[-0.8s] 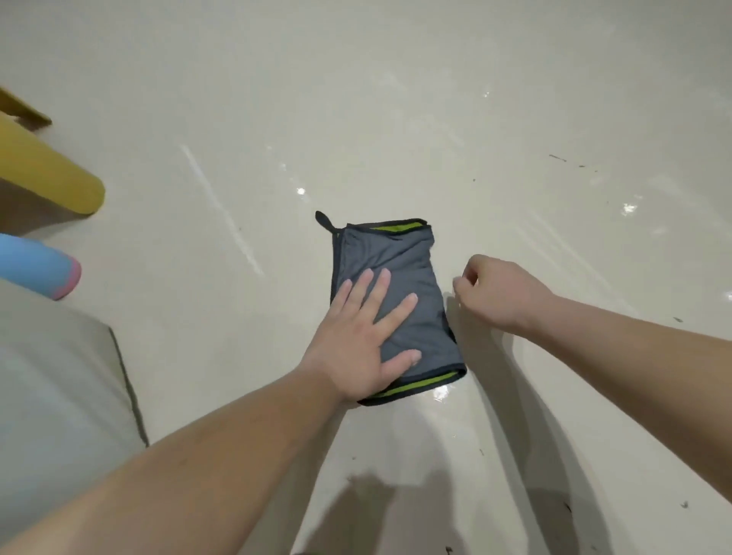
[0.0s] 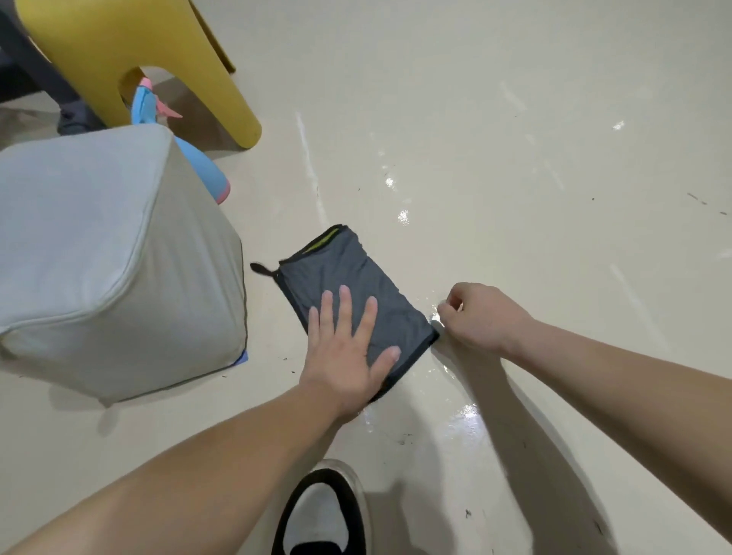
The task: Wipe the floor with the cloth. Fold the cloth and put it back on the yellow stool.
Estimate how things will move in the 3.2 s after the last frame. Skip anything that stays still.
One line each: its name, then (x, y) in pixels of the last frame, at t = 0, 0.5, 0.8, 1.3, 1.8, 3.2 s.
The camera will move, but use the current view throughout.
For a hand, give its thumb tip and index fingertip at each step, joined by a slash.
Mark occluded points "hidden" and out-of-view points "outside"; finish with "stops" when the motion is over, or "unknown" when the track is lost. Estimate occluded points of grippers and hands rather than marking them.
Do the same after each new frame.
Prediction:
gray cloth with green lining: (352, 309) (410, 385) (410, 398) (395, 335) (407, 372) (257, 3)
left hand: (393, 346)/(369, 298) (379, 321)/(365, 295) (379, 323)/(374, 317) (362, 265)/(349, 259) (387, 366)/(373, 357) (208, 24)/(179, 18)
right hand: (444, 303)/(451, 316) (419, 305)/(421, 289) (398, 316)/(386, 272) (399, 260)/(404, 251) (418, 366)/(441, 363) outside

